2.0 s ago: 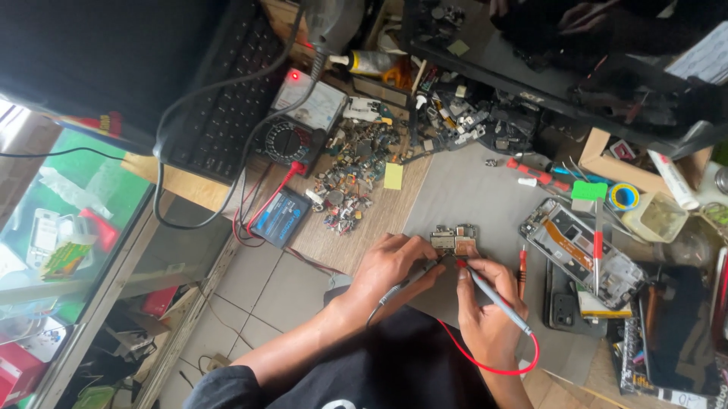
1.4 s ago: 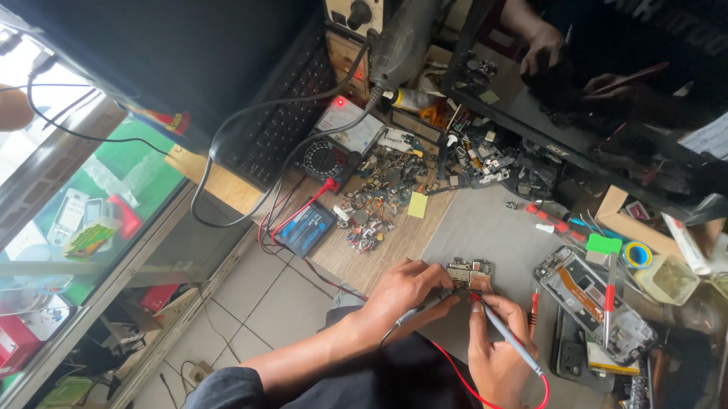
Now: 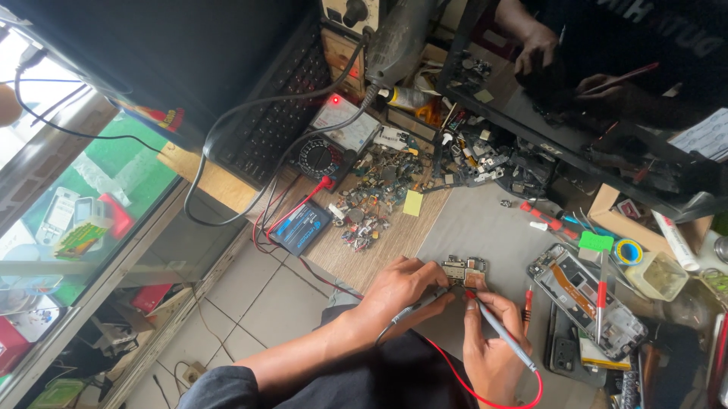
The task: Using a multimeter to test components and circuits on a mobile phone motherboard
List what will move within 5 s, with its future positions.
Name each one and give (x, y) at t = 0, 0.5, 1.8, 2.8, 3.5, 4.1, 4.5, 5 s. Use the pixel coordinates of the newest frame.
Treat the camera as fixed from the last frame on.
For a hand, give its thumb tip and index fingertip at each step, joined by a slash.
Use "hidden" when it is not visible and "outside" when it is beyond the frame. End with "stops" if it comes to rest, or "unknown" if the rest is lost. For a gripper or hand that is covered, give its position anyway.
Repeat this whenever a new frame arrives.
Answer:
small phone motherboard: (464, 272) (464, 272) (469, 273) (466, 275) (438, 260) (396, 233) (463, 264) (507, 261)
gray multimeter probe with black lead: (419, 302) (411, 305) (411, 321) (390, 317) (366, 270) (318, 262) (377, 275) (401, 265)
gray and red multimeter probe with red lead: (503, 332) (509, 337) (497, 338) (493, 310) (536, 333) (429, 331) (528, 325) (584, 333)
left hand: (452, 297)/(441, 287) (451, 297)/(442, 286) (451, 307)/(441, 301) (435, 298)/(435, 283) (424, 258)/(414, 238) (376, 234)/(360, 218) (437, 260)/(432, 246) (467, 263)/(476, 239)
right hand: (474, 304)/(480, 299) (480, 304)/(485, 300) (489, 303)/(488, 286) (466, 294)/(488, 264) (531, 292)/(526, 268) (408, 284)/(419, 266) (465, 293)/(513, 254) (499, 289)/(556, 268)

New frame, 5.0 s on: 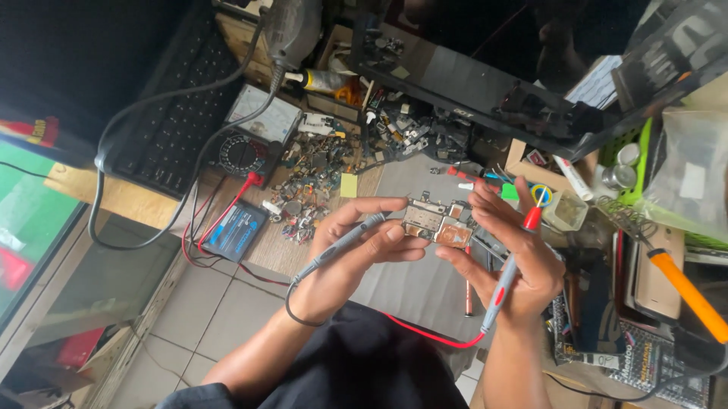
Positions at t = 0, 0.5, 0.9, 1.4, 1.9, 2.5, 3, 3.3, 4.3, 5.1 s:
small phone motherboard: (439, 223) (436, 228) (437, 228) (439, 233) (446, 240) (446, 242) stops
gray multimeter probe with black lead: (339, 245) (339, 252) (341, 251) (344, 252) (349, 257) (349, 257) (347, 258) stops
gray and red multimeter probe with red lead: (510, 270) (505, 277) (507, 274) (510, 280) (517, 285) stops
left hand: (400, 230)/(405, 206) (395, 237)/(405, 214) (398, 238)/(407, 213) (394, 239)/(408, 218) (402, 246)/(416, 222) (403, 248)/(416, 223) (400, 248)/(413, 224) (400, 251)/(412, 226) (402, 254)/(413, 232) (403, 254)/(414, 232)
right hand: (435, 249)/(478, 218) (434, 254)/(475, 225) (435, 253)/(475, 222) (439, 259)/(477, 226) (444, 262)/(487, 232) (446, 267)/(488, 235) (443, 267)/(486, 234) (444, 270)/(486, 237) stops

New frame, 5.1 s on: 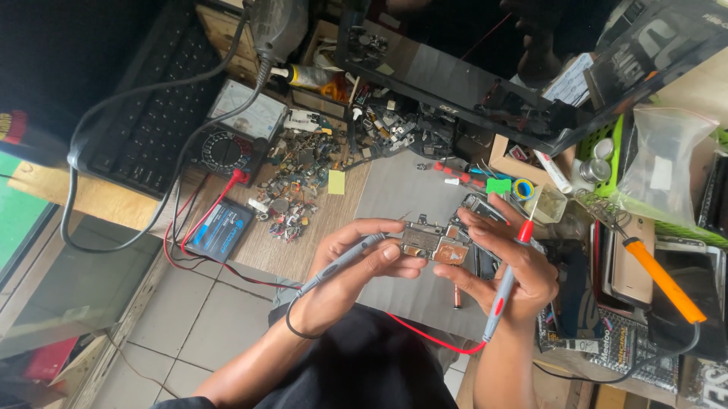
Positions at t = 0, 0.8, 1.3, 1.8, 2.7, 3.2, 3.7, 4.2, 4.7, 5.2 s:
small phone motherboard: (436, 242) (433, 244) (435, 245) (434, 244) (423, 253) (398, 234) (404, 225) (400, 234) (388, 225) (408, 235)
gray multimeter probe with black lead: (340, 261) (341, 263) (344, 263) (345, 262) (343, 265) (359, 274) (368, 262) (362, 264) (354, 252) (329, 258)
gray and red multimeter probe with red lead: (505, 283) (502, 280) (504, 283) (503, 283) (487, 282) (490, 287) (455, 284) (440, 272) (413, 271) (463, 278)
left hand: (396, 250)/(405, 228) (396, 252)/(400, 231) (399, 254)/(401, 233) (399, 250)/(403, 230) (388, 256)/(399, 232) (406, 264)/(389, 210) (412, 256)/(388, 204) (393, 243)/(387, 211) (380, 228)/(373, 197) (383, 241)/(365, 210)
right hand: (433, 268)/(476, 235) (430, 269)/(471, 225) (431, 273)/(470, 228) (431, 272)/(470, 229) (418, 277)/(457, 236) (434, 271)/(459, 231) (411, 268)/(427, 227) (391, 263)/(418, 220) (376, 259)/(400, 227) (407, 265)/(428, 221)

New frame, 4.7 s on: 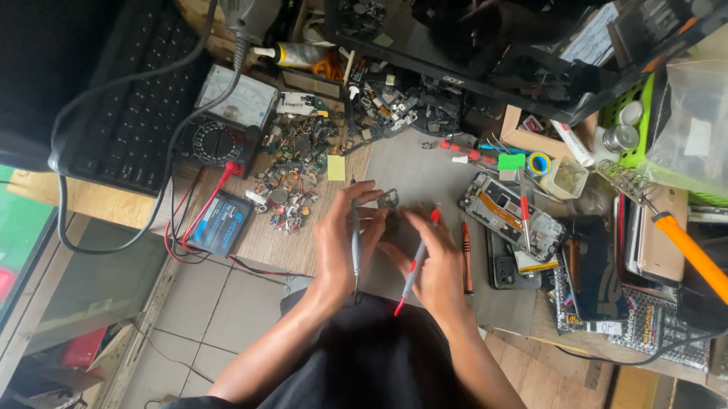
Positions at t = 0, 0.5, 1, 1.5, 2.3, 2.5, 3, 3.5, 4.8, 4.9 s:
small phone motherboard: (389, 211) (409, 223) (416, 228) (414, 235) (408, 242) (411, 247) (407, 245) (416, 244) (411, 247) (409, 247)
gray multimeter probe with black lead: (355, 242) (327, 251) (330, 259) (332, 272) (332, 274) (335, 275) (332, 278) (340, 275) (333, 281) (332, 280)
gray and red multimeter probe with red lead: (419, 258) (470, 266) (483, 267) (485, 270) (480, 245) (482, 250) (481, 268) (487, 274) stops
left hand: (381, 215)/(371, 182) (382, 230)/(363, 197) (390, 244)/(379, 205) (395, 258)/(381, 207) (380, 282)/(380, 217) (383, 285)/(385, 222) (387, 281)/(390, 222) (401, 273)/(399, 213) (390, 281)/(393, 216) (390, 281)/(392, 218)
right hand: (379, 247)/(403, 212) (410, 254)/(430, 207) (430, 259)/(442, 210) (433, 264)/(439, 213) (430, 263)/(428, 199) (437, 265)/(436, 201) (433, 260)/(432, 218) (434, 266)/(439, 219) stops

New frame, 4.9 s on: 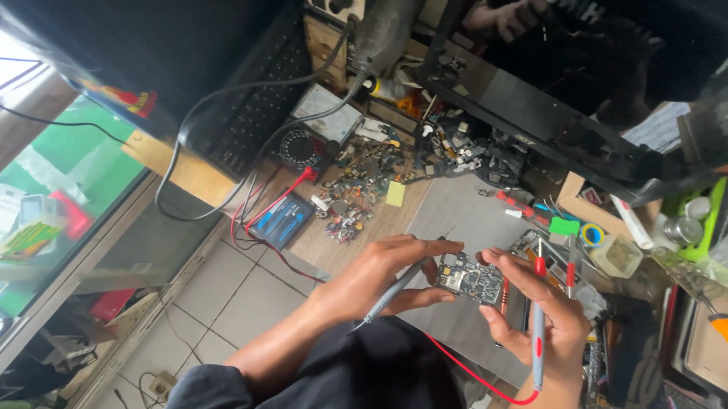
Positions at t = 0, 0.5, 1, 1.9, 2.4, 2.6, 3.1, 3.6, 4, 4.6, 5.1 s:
small phone motherboard: (470, 278) (475, 278) (478, 278) (477, 279) (478, 279) (477, 280) (475, 280) (475, 279) (441, 265) stops
gray multimeter probe with black lead: (394, 290) (396, 289) (400, 290) (399, 289) (398, 290) (398, 291) (396, 292) (395, 291) (358, 287) (386, 303) (385, 320)
gray and red multimeter probe with red lead: (538, 325) (541, 325) (544, 326) (545, 329) (544, 329) (544, 330) (543, 330) (542, 328) (477, 304) (514, 309) (512, 297)
left hand: (448, 304)/(462, 248) (453, 302)/(462, 248) (458, 303)/(465, 250) (457, 304)/(466, 249) (456, 302)/(464, 250) (455, 302)/(466, 250) (454, 302)/(465, 251) (453, 303)/(463, 249) (402, 256)/(411, 232) (427, 295)/(428, 284) (424, 303)/(423, 297)
right hand: (482, 304)/(499, 260) (483, 307)/(502, 262) (486, 308)/(506, 265) (485, 309)/(507, 265) (484, 308)/(507, 266) (483, 308)/(507, 266) (483, 309)/(506, 267) (483, 308)/(505, 266) (448, 291)/(458, 251) (479, 281)/(476, 266) (480, 272)/(479, 258)

